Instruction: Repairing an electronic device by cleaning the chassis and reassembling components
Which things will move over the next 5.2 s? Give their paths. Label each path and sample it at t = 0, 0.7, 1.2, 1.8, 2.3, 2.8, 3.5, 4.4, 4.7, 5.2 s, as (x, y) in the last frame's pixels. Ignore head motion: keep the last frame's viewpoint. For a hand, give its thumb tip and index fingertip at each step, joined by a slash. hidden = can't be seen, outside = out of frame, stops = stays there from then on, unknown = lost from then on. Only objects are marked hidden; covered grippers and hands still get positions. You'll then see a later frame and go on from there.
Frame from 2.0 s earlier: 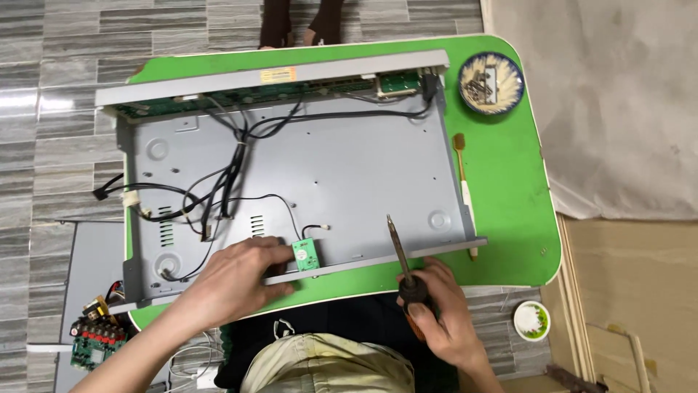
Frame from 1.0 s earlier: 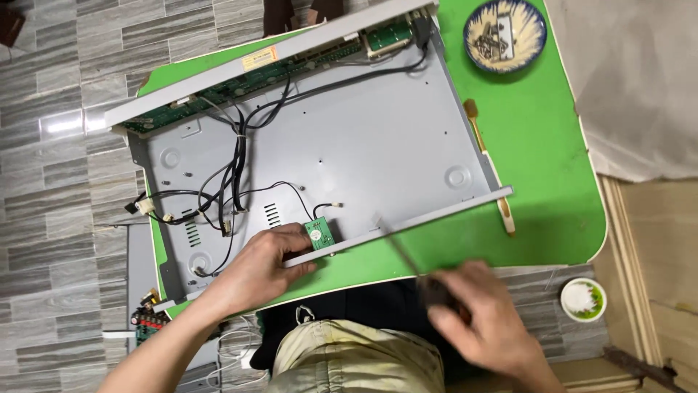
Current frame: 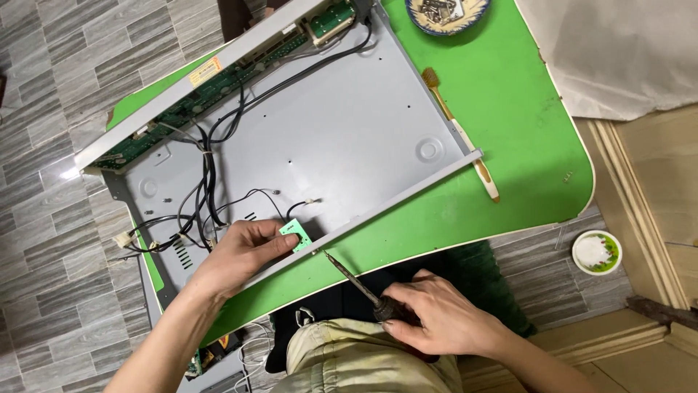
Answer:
screwdriver with orange and black handle: (383, 307) (382, 307) (381, 307) (382, 307) (392, 301) (398, 259) (454, 226) (419, 207) (418, 306) (396, 305)
gray metal device chassis: (278, 145) (281, 143) (281, 143) (272, 145) (268, 148) (263, 163) (269, 172) (285, 159) (259, 156) (297, 141)
small green circuit board: (296, 236) (298, 234) (300, 234) (298, 233) (296, 232) (302, 232) (284, 227) (303, 229) (294, 229) (307, 230)
left hand: (299, 240)/(284, 257) (300, 252)/(309, 246) (301, 271)/(312, 242) (296, 232)/(286, 252) (293, 260)/(299, 256) (295, 218)/(297, 239) (290, 237)/(267, 246) (305, 262)/(289, 252) (300, 258)/(270, 251) (309, 266)/(315, 243)
right hand: (387, 324)/(394, 311) (385, 324)/(394, 313) (384, 324)/(392, 312) (387, 325)/(389, 309) (398, 320)/(395, 299) (394, 282)/(384, 260) (449, 250)/(436, 231) (410, 227)/(404, 234) (425, 320)/(415, 295) (401, 320)/(409, 314)

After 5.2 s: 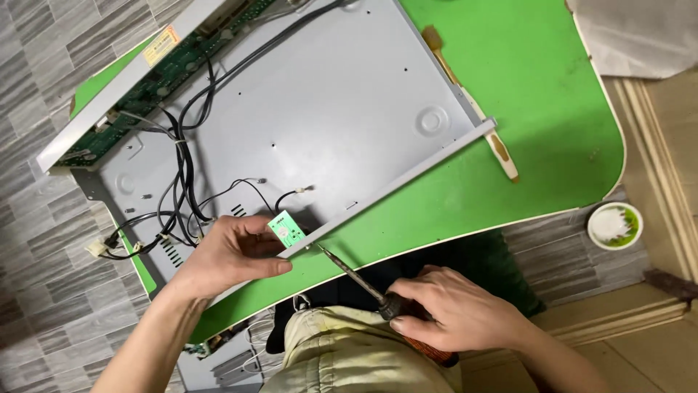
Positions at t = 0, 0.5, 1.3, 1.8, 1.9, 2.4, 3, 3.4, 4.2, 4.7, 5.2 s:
screwdriver with orange and black handle: (390, 306) (389, 304) (381, 301) (382, 308) (380, 308) (385, 306) (383, 312) (381, 312) (387, 308) (384, 312) (381, 316)
gray metal device chassis: (267, 127) (272, 124) (263, 125) (234, 145) (229, 147) (212, 155) (225, 156) (227, 155) (235, 153) stops
left hand: (290, 270)/(297, 243) (289, 269)/(301, 240) (290, 267)/(300, 240) (289, 269)/(295, 252) (289, 268)/(291, 255) (290, 263)/(247, 259) (294, 265)/(251, 265) (294, 266)/(247, 263) (296, 267)/(260, 268) (295, 266)/(248, 261) (295, 267)/(253, 267)
right hand: (396, 323)/(405, 315) (392, 320)/(403, 314) (385, 318)/(395, 311) (387, 336)/(391, 309) (377, 333)/(390, 320) (382, 336)/(397, 312) (380, 341)/(394, 329) (382, 335)/(381, 322) (387, 329)/(391, 326) (385, 348)/(395, 334) (381, 351)/(388, 338)

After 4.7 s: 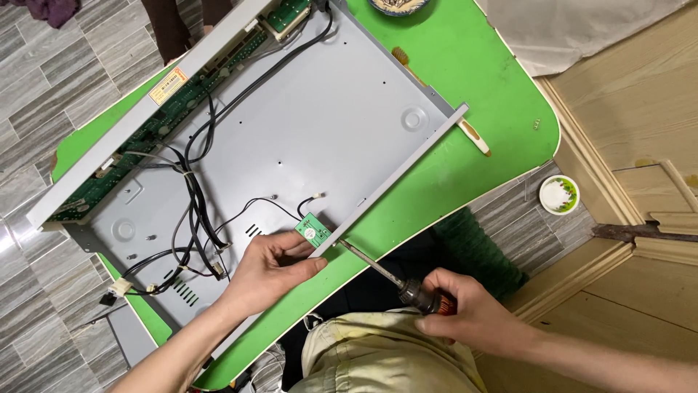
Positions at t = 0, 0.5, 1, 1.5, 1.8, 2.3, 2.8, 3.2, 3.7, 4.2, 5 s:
left hand: (325, 261)/(280, 264) (325, 261)/(287, 268) (325, 262)/(325, 260) (327, 262)/(326, 261) (328, 263)/(326, 261) (328, 261)/(320, 269) (328, 263)/(324, 268) (327, 262)/(320, 269) (327, 262)/(323, 268) (328, 262)/(324, 268) (329, 263)/(331, 261)
right hand: (419, 324)/(425, 309) (420, 322)/(422, 312) (420, 311)/(413, 327) (426, 290)/(419, 310) (425, 305)/(431, 299) (425, 288)/(425, 320) (423, 297)/(423, 305) (421, 282)/(422, 299) (420, 292)/(419, 311) (422, 293)/(414, 312) (419, 297)/(421, 314)

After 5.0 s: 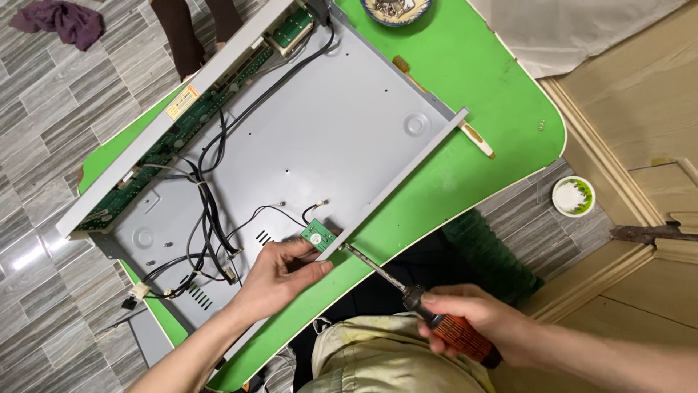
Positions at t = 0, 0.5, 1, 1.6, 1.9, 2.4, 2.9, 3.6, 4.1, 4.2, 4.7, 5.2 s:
screwdriver with orange and black handle: (417, 299) (415, 297) (416, 294) (418, 298) (416, 292) (418, 296) (419, 296) (415, 291) (421, 296) (418, 301) (415, 299) (540, 103)
left hand: (332, 266)/(334, 264) (332, 267)/(331, 270) (332, 266)/(335, 264) (333, 266)/(334, 267) (332, 268)/(330, 271) (333, 267)/(338, 258) (333, 264)/(340, 248) (334, 265)/(335, 261) (329, 267)/(335, 250) (328, 269)/(325, 264) (327, 271)/(334, 252) (313, 268)/(324, 255)
right hand: (422, 299)/(425, 317) (416, 306)/(426, 312) (422, 290)/(417, 317) (425, 297)/(426, 316) (426, 278)/(413, 308) (422, 291)/(409, 320) (423, 277)/(415, 319) (418, 268)/(401, 303) (415, 311)/(445, 323) (414, 317)/(447, 321) (409, 315)/(439, 317) (486, 145)/(507, 147)

